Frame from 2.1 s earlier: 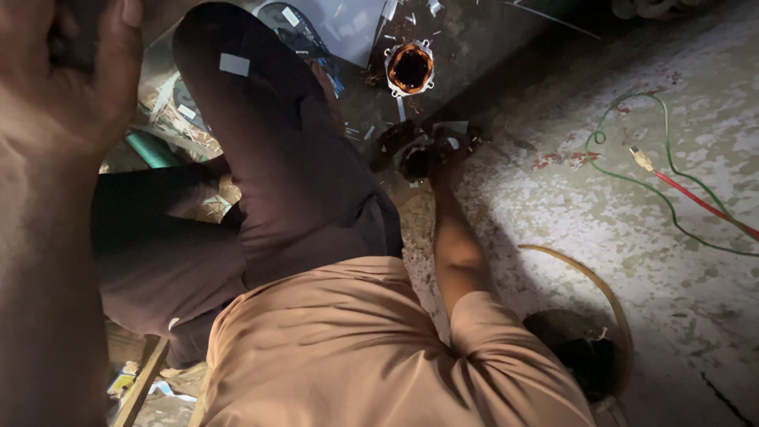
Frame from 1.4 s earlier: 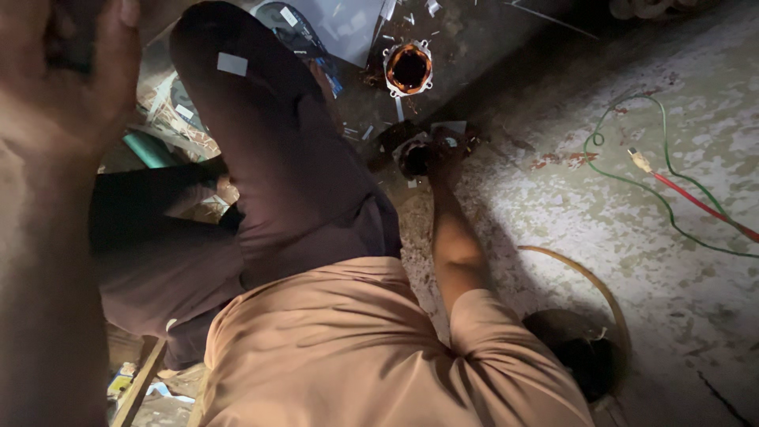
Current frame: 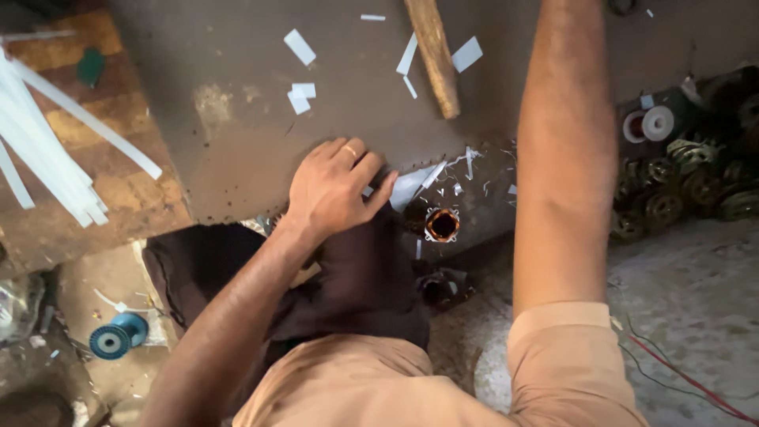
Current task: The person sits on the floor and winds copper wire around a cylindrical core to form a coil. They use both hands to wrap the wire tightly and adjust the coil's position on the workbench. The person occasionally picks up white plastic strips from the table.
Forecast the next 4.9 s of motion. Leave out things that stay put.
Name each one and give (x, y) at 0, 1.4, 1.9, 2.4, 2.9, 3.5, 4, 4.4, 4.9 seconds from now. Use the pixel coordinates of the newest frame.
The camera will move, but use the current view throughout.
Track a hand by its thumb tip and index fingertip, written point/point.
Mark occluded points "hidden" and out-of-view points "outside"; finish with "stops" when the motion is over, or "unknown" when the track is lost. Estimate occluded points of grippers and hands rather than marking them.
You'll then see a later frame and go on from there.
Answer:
motor stator with reddish copper windings: hidden (451, 85) (286, 129) (289, 133) (291, 135) (293, 135) (282, 134) (277, 134) (292, 136)

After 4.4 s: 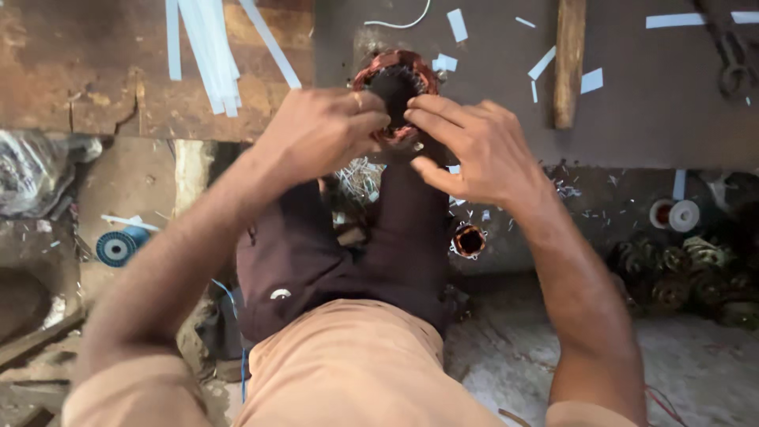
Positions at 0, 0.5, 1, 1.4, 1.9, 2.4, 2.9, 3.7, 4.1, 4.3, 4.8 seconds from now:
motor stator with reddish copper windings: (395, 95) (406, 103) (408, 101) (404, 99) (410, 98) (410, 99) (409, 96) (410, 96) (407, 99) stops
left hand: (376, 147)/(384, 119) (388, 150)/(388, 130) (385, 158)/(397, 128) (387, 148)/(396, 129) (383, 148)/(392, 118) (393, 152)/(393, 124) (383, 151)/(390, 122) (393, 154)/(390, 126) (381, 151)/(388, 122) (381, 157)/(389, 125) (393, 148)/(393, 129)
right hand: (418, 165)/(415, 113) (396, 154)/(413, 126) (394, 149)/(408, 127) (407, 151)/(412, 126) (452, 139)/(421, 114) (409, 159)/(416, 123) (400, 155)/(416, 121) (420, 152)/(414, 123) (432, 158)/(416, 121) (408, 164)/(413, 126) (404, 152)/(413, 130)

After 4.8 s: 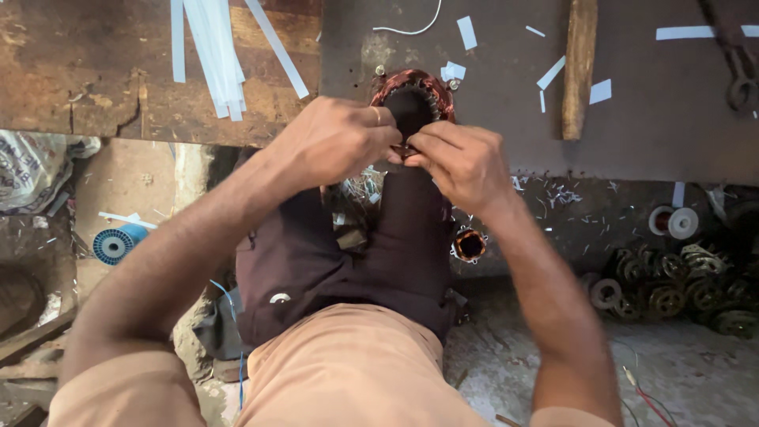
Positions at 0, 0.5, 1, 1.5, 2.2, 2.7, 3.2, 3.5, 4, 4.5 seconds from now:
left hand: (394, 157)/(393, 138) (380, 162)/(385, 130) (394, 119)/(369, 92) (400, 100)/(388, 80) (381, 101)/(385, 85) (388, 82)/(372, 82) (397, 163)/(401, 128) (390, 157)/(391, 131) (379, 166)/(390, 135) (415, 108)/(425, 62)
right hand: (405, 161)/(414, 139) (415, 162)/(414, 139) (450, 109)/(460, 98) (423, 94)/(446, 85) (429, 93)/(433, 78) (451, 101)/(455, 84) (413, 168)/(422, 131) (407, 160)/(413, 134) (408, 168)/(410, 137) (455, 137)/(466, 110)

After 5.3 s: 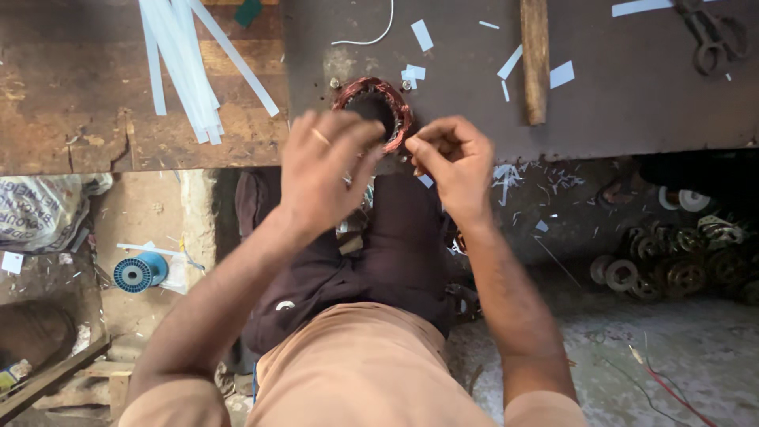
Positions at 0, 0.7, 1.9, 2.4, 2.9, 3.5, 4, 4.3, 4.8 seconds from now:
left hand: (376, 147)/(376, 126) (389, 188)/(394, 177) (411, 175)/(406, 160) (402, 163)/(406, 149) (375, 262)/(372, 258) (371, 184)/(364, 175) (372, 188)/(371, 179) (361, 228)/(352, 225) (337, 145)/(328, 142)
right hand: (412, 143)/(420, 136) (410, 148)/(412, 136) (428, 123)/(429, 113) (474, 122)/(477, 115) (422, 182)/(420, 173) (391, 190)/(391, 186) (397, 210)/(395, 206) (419, 199)/(417, 195) (419, 199)/(418, 196)

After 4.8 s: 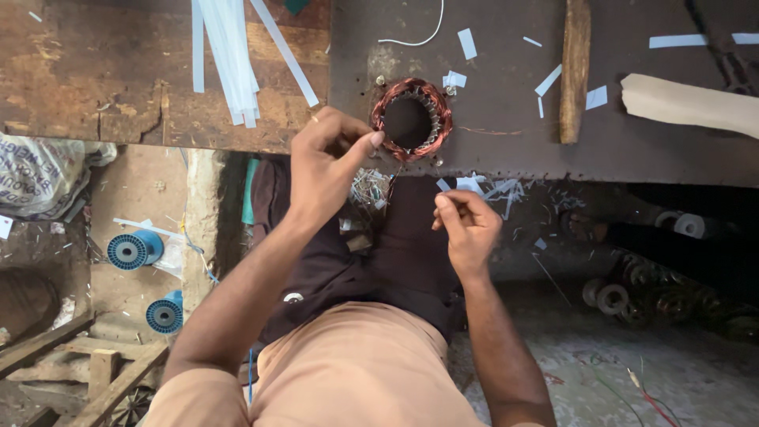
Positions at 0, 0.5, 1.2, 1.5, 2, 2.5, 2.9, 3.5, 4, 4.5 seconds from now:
motor stator with reddish copper windings: (410, 120) (410, 120) (410, 120) (410, 120) (410, 120) (410, 120) (410, 120) (411, 116) (416, 107) (412, 101)
left hand: (377, 136)/(367, 132) (359, 86)/(350, 61) (394, 66)/(388, 60) (361, 23)/(356, 27) (369, 66)/(367, 70) (382, 86)/(357, 50) (339, 49)/(338, 51) (440, 145)/(423, 122) (402, 157)/(408, 135) (397, 142)/(411, 122)
right hand: (443, 200)/(442, 197) (482, 99)/(487, 74) (428, 32)/(435, 9) (397, 84)/(400, 44) (406, 34)/outside (426, 18)/(440, 6) outside/(518, 1) (468, 116)/(467, 95) (472, 137)/(463, 138) (412, 255)/(407, 249)

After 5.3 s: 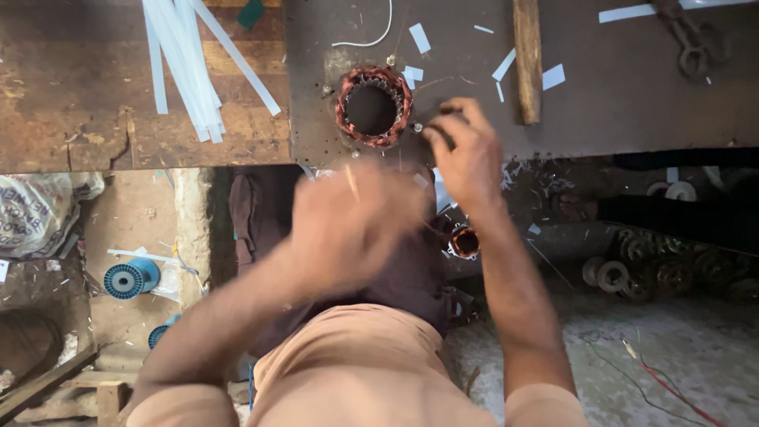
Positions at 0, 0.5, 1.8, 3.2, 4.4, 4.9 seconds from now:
left hand: (416, 233)/(414, 223) (411, 122)/(428, 102) (385, 149)/(381, 138) (387, 157)/(389, 134) (384, 156)/(379, 142) (417, 288)/(437, 264)
right hand: (433, 131)/(438, 115) (426, 130)/(425, 120) (460, 188)/(456, 200) (404, 205)/(394, 205) (403, 202)/(392, 205) (431, 146)/(436, 114)

